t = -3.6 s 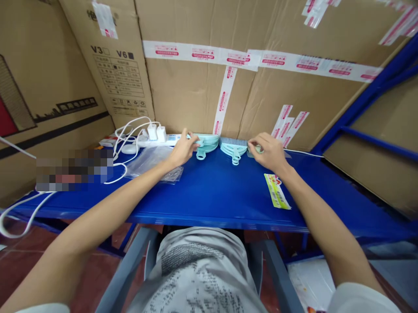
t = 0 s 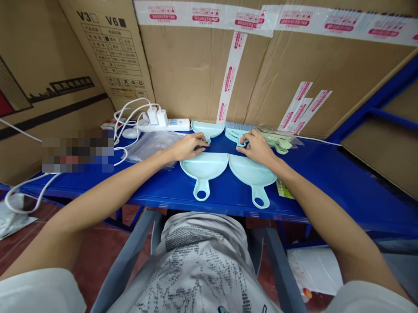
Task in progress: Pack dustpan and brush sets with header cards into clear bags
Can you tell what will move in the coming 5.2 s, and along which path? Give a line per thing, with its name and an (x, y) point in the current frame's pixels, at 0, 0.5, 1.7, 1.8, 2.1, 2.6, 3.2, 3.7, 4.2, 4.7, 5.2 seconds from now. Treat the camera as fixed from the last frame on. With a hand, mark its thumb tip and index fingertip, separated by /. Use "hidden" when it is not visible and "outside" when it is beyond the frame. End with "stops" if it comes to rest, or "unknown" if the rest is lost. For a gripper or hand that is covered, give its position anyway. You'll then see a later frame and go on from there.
light blue hand brush: (238, 133) (238, 134) (243, 156) (255, 159) (253, 169) stops
left hand: (204, 148)/(209, 148) (202, 149)/(208, 149) (191, 143)/(201, 142) (187, 170)/(208, 161) (192, 178)/(209, 170) (198, 182)/(210, 176) (190, 180)/(212, 177) (195, 162)/(212, 146) (206, 145)/(211, 146) (199, 157)/(204, 154) (200, 154)/(203, 153)
right hand: (238, 148)/(241, 145) (243, 137)/(243, 142) (265, 177)/(254, 175) (273, 187)/(263, 181) (270, 198)/(258, 193) (256, 188)/(242, 178) (260, 186)/(244, 181) (254, 152)/(244, 152) (238, 146)/(234, 144) (248, 157)/(246, 152) (277, 170)/(284, 165)

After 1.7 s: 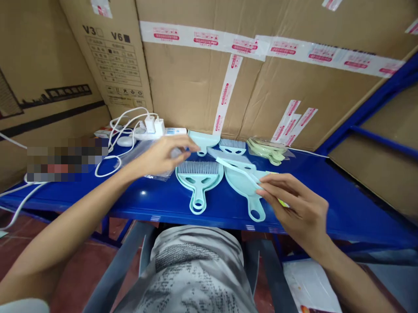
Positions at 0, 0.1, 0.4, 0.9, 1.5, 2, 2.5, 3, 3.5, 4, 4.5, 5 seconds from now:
light blue hand brush: (239, 167) (251, 170) (248, 179) (245, 177) stops
yellow-green header card: hidden hidden hidden hidden hidden hidden hidden hidden hidden hidden (276, 178) (300, 140)
yellow-green header card: (280, 195) (280, 195) (280, 195) (280, 195) (280, 195) (280, 195) (280, 195) (280, 195) (279, 192) (282, 188) (285, 178) (299, 118)
left hand: (189, 154)/(199, 152) (184, 181)/(205, 172) (188, 188)/(206, 180) (194, 192)/(206, 185) (186, 190)/(208, 187) (192, 172)/(209, 156) (202, 154)/(207, 155) (196, 166)/(200, 163) (197, 163)/(200, 162) (197, 162)/(200, 161) (197, 154)/(199, 156) (204, 140)/(204, 149)
right hand: (260, 190)/(251, 187) (268, 199)/(259, 193) (265, 209)/(254, 205) (251, 199)/(238, 188) (255, 196)/(240, 192) (249, 162)/(240, 162) (233, 156)/(230, 153) (243, 167)/(242, 162) (270, 180)/(277, 175) (280, 175)/(274, 171) (288, 164)/(277, 166) (314, 121)/(320, 120)

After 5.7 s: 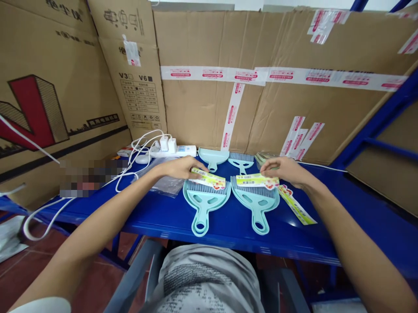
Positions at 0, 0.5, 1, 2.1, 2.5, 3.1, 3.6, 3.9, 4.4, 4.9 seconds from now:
yellow-green header card: (257, 181) (252, 185) (253, 185) (253, 186) (249, 185) (258, 188) (252, 186) stops
left hand: (202, 178)/(209, 172) (203, 189)/(210, 179) (205, 191)/(212, 180) (205, 189)/(212, 182) (204, 188)/(211, 180) (205, 187)/(212, 179) (203, 190)/(211, 179) (203, 183)/(210, 176) (186, 205)/(210, 175) (185, 207)/(209, 173)
right hand: (259, 173)/(262, 174) (252, 189)/(245, 178) (255, 191)/(244, 177) (255, 190)/(244, 176) (251, 189)/(242, 177) (253, 188)/(243, 176) (251, 191)/(243, 178) (253, 184)/(245, 172) (248, 184)/(242, 175) (248, 180)/(242, 174)

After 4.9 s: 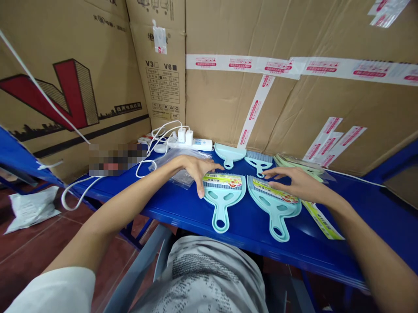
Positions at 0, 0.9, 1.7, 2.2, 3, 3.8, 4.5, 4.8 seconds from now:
light blue dustpan: (223, 193) (232, 193) (289, 145) (284, 146) (250, 158) (231, 188) stops
light blue hand brush: (223, 190) (232, 190) (291, 140) (287, 142) (251, 156) (232, 185) stops
yellow-green header card: (223, 181) (231, 177) (304, 129) (297, 133) (256, 145) (238, 169) (243, 174) (243, 175)
yellow-green header card: (274, 190) hidden (283, 193) stops
clear plastic bag: (184, 169) (184, 169) (183, 165) (190, 158) (222, 217) (215, 203) (209, 204) (209, 204)
left hand: (200, 200)/(225, 169) (201, 175)/(220, 142) (179, 164)/(175, 159) (186, 147)/(187, 146) (218, 192)/(219, 193) (228, 175)/(227, 170) (220, 177)/(227, 160) (219, 180)/(224, 170)
right hand: (268, 181)/(261, 174) (221, 158)/(231, 172) (297, 107)/(297, 130) (293, 109)/(295, 129) (256, 125)/(259, 136) (227, 152)/(234, 165) (231, 162)/(231, 163) (232, 161)/(235, 168)

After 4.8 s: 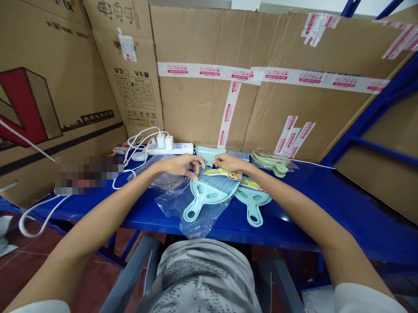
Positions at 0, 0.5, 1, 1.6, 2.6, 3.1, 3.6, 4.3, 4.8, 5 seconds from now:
light blue dustpan: (211, 189) (210, 189) (209, 186) (205, 166) (202, 169) (203, 171) (202, 172) (198, 170) (200, 176) (202, 174)
light blue hand brush: (213, 186) (212, 187) (211, 183) (204, 163) (203, 166) (204, 169) (202, 169) (197, 167) (200, 174) (201, 172)
yellow-green header card: (223, 174) (223, 177) (224, 173) (217, 158) (213, 154) (211, 156) (213, 157) (209, 159) (209, 170) (210, 168)
clear plastic bag: (192, 205) (191, 203) (193, 195) (197, 181) (196, 179) (196, 182) (196, 178) (192, 174) (197, 180) (198, 179)
left hand: (200, 181)/(205, 170) (200, 179)/(207, 180) (201, 171)/(204, 166) (196, 154)/(198, 146) (199, 154)/(202, 152) (198, 153)/(199, 153) (199, 150)/(201, 154) (196, 141)/(199, 152) (201, 145)/(202, 156) (201, 146)/(202, 159)
right hand: (212, 162)/(216, 168) (210, 161)/(217, 169) (216, 173)/(212, 167) (211, 151)/(205, 153) (215, 156)/(210, 148) (212, 165)/(207, 148) (213, 163)/(209, 152) (210, 173)/(200, 154) (214, 172)/(200, 157) (215, 173)/(201, 158)

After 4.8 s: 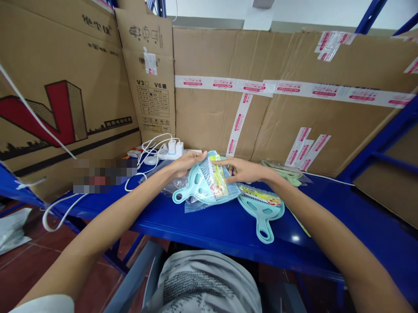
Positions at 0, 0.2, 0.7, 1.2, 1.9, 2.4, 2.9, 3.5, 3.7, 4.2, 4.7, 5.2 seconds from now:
light blue dustpan: (209, 183) (210, 182) (206, 185) (206, 184) (210, 171) (224, 146) (220, 150) (221, 143) (221, 143) (227, 151) (225, 151) (231, 164)
light blue hand brush: (208, 181) (210, 179) (206, 183) (206, 182) (210, 169) (225, 146) (221, 149) (222, 142) (223, 142) (226, 150) (224, 150) (232, 163)
yellow-green header card: (218, 177) (219, 176) (215, 182) (215, 179) (223, 166) (240, 144) (237, 148) (239, 142) (240, 143) (239, 148) (234, 150) (244, 166)
clear plastic bag: (206, 187) (208, 187) (205, 191) (205, 189) (210, 179) (220, 149) (217, 152) (219, 145) (220, 145) (223, 152) (221, 154) (238, 166)
left hand: (211, 152)/(212, 163) (212, 154)/(211, 166) (213, 157)/(214, 167) (212, 154)/(214, 164) (202, 140)/(207, 147) (203, 147)/(205, 144) (202, 144)/(204, 139) (203, 145)/(200, 142) (201, 141)/(205, 141) (202, 143)/(209, 147) (202, 142)/(208, 147) (212, 151)/(218, 157)
right hand: (223, 180)/(209, 164) (224, 181)/(210, 166) (217, 175)/(209, 171) (217, 172)/(206, 168) (221, 163)/(223, 152) (241, 144)/(237, 134) (237, 155)/(228, 132) (236, 151)/(234, 121) (237, 154)/(233, 124) (241, 156)/(233, 133) (238, 136)/(235, 141) (250, 167)/(255, 152)

